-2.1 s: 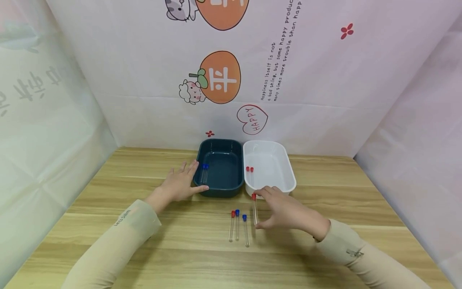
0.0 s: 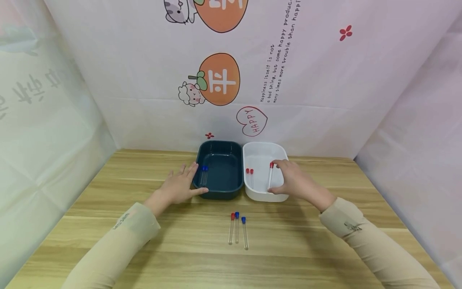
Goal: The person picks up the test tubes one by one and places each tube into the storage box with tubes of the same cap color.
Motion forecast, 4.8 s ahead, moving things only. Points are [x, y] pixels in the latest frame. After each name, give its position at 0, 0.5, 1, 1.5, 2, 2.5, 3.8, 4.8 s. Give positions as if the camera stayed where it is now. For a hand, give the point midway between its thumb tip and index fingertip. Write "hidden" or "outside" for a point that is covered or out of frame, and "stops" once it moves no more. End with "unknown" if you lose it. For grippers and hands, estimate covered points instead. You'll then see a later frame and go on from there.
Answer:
red-capped test tube: [270, 176] [269, 176] [265, 177] [260, 174] [260, 175] [258, 177] stops
right hand: [276, 177] [275, 176] [270, 177] [265, 174] [265, 175] [262, 178] [260, 179] [264, 169]

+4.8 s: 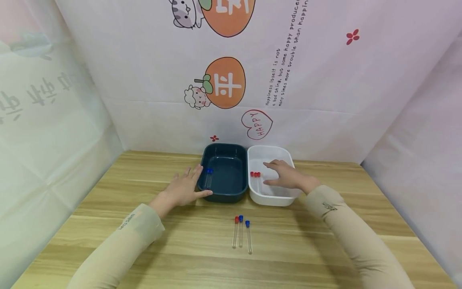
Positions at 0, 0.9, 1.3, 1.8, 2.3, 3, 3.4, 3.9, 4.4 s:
right hand: [269, 173] [270, 179] [266, 187] [262, 201] [261, 216] [254, 230] [252, 235] stops

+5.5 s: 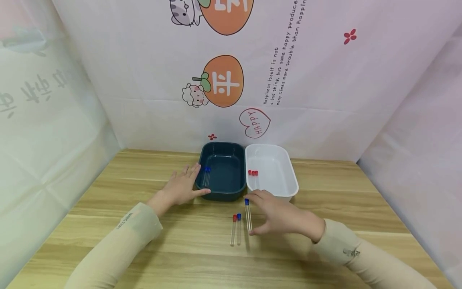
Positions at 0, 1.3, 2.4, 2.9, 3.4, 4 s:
blue-capped test tube: [248, 216] [228, 184] [217, 172] [212, 175] stops
right hand: [251, 215] [230, 182] [221, 171] [216, 174] stops

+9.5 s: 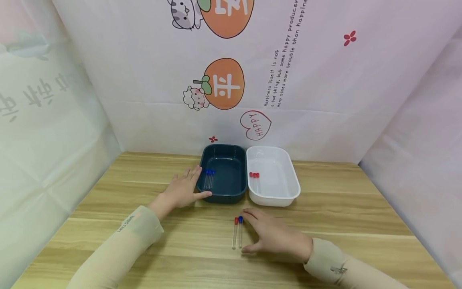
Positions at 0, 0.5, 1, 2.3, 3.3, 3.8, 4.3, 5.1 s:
blue-capped test tube: [240, 232] [240, 233] [241, 233] [243, 229] [237, 213] [231, 199] [224, 187] [219, 177]
right hand: [246, 230] [244, 232] [244, 231] [246, 225] [240, 210] [233, 197] [226, 184] [222, 175]

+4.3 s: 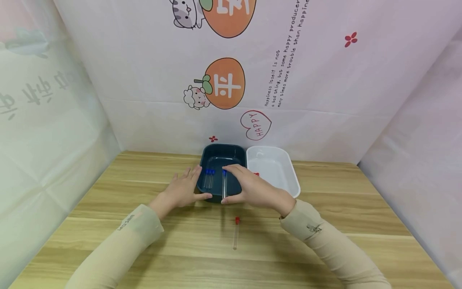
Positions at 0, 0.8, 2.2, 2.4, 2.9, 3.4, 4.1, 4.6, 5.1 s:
blue-capped test tube: [224, 187] [219, 176] [214, 179] stops
right hand: [227, 184] [222, 175] [220, 178] [219, 179] [219, 179] [218, 179] [219, 175] [223, 167] [223, 165]

